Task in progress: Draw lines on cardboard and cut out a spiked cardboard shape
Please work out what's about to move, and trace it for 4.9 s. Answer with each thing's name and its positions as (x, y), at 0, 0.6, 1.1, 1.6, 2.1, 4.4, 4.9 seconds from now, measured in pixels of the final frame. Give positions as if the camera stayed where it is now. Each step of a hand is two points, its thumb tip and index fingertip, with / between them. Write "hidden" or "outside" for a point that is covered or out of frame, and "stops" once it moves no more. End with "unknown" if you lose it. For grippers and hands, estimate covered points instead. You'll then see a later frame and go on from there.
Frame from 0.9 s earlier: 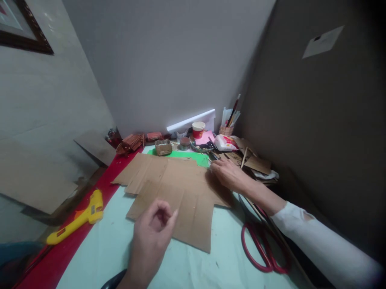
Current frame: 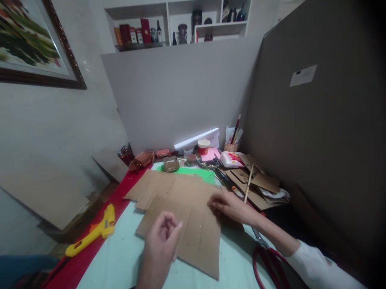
brown cardboard piece with drawn lines: (183, 230) (183, 230) (183, 230) (180, 247) (200, 267) (178, 196) (162, 180)
left hand: (183, 219)/(174, 229) (187, 222)/(172, 239) (172, 213)/(173, 235) (173, 211)/(173, 226) (149, 227)/(151, 242) (161, 197)/(157, 208) (148, 185)/(144, 199)
right hand: (206, 208)/(207, 207) (210, 207)/(212, 209) (207, 214)/(208, 213) (206, 228)/(207, 226) (221, 224)/(223, 230) (269, 271)/(263, 252) unknown

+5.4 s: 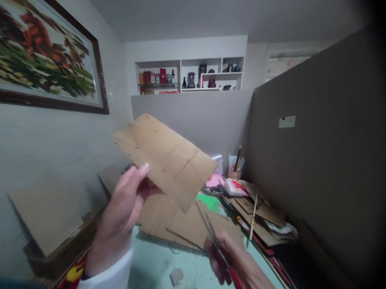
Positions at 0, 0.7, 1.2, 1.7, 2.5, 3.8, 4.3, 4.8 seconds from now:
brown cardboard piece with drawn lines: (166, 159) (181, 151) (177, 154) (178, 154) (179, 154) (175, 152) (179, 152) (178, 153)
red-handled scissors: hidden (219, 222) (214, 209) (213, 209) (213, 211) (216, 211) (221, 213) (221, 211)
left hand: (156, 165)/(154, 171) (172, 156)/(172, 167) (166, 163)/(168, 169) (167, 162)/(169, 168) (171, 162)/(173, 165) (180, 166)/(183, 182) (185, 169)/(192, 188) (189, 170)/(188, 187)

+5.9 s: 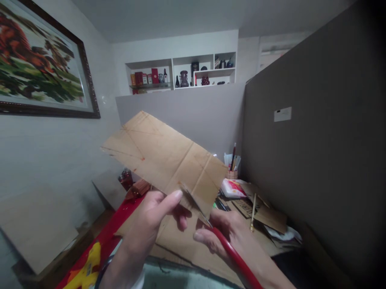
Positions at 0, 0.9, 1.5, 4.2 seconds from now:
brown cardboard piece with drawn lines: (166, 162) (158, 158) (161, 163) (164, 176)
red-handled scissors: (213, 230) (204, 224) (208, 229) (207, 246)
left hand: (183, 190)/(187, 220) (174, 185)/(179, 211) (178, 191)/(181, 230) (156, 185)/(159, 237)
right hand: (191, 233)/(205, 240) (188, 232)/(204, 245) (192, 234)/(211, 250) (192, 264)/(189, 249)

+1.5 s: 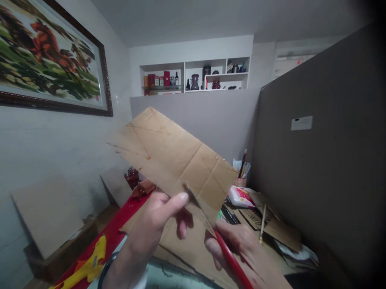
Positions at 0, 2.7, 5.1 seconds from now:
brown cardboard piece with drawn lines: (174, 164) (178, 177) (178, 169)
red-handled scissors: (217, 236) (217, 253) hidden
left hand: (189, 193)/(190, 233) (170, 185)/(171, 238) (174, 181)/(180, 224)
right hand: (201, 239)/(219, 258) (202, 271)/(197, 254) unknown

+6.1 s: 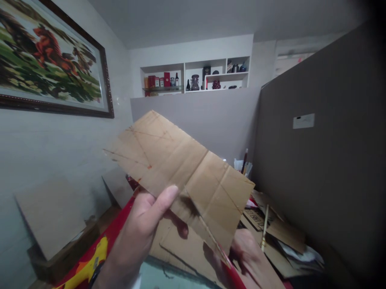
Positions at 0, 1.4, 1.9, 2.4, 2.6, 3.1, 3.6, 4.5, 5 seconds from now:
brown cardboard piece with drawn lines: (180, 175) (163, 162) (165, 160) (146, 156) (167, 166) (186, 188) (203, 175) (172, 157) (167, 155)
red-handled scissors: (224, 260) hidden hidden hidden (233, 211) (257, 210) (262, 211) (228, 225) hidden
left hand: (179, 186)/(187, 233) (167, 177)/(175, 205) (162, 171)/(159, 188) (145, 165)/(143, 175) (161, 172)/(154, 189) (175, 183)/(178, 184) (191, 190)/(195, 178) (170, 180)/(168, 179) (166, 173)/(165, 167)

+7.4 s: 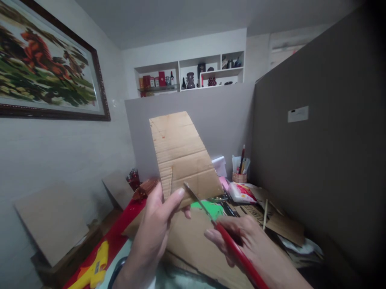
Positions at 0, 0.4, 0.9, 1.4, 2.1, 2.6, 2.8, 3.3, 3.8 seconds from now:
brown cardboard piece with drawn lines: (184, 159) (182, 164) (185, 162) (185, 165) (185, 167) (187, 167) (187, 166) (191, 168) (186, 168)
left hand: (189, 187)/(186, 181) (183, 183)/(184, 177) (186, 187)/(188, 176) (186, 185)/(187, 177) (186, 187)/(189, 180) (181, 185)/(184, 179) (184, 187)/(185, 178) (186, 188)/(188, 176) (185, 191)/(188, 180)
right hand: (204, 230)/(231, 252) (203, 231)/(226, 252) (200, 234)/(227, 252) (200, 230)/(228, 254) (198, 230)/(229, 252) (198, 230)/(226, 253) (198, 235)/(225, 256) (193, 234)/(219, 255) (193, 234)/(227, 252)

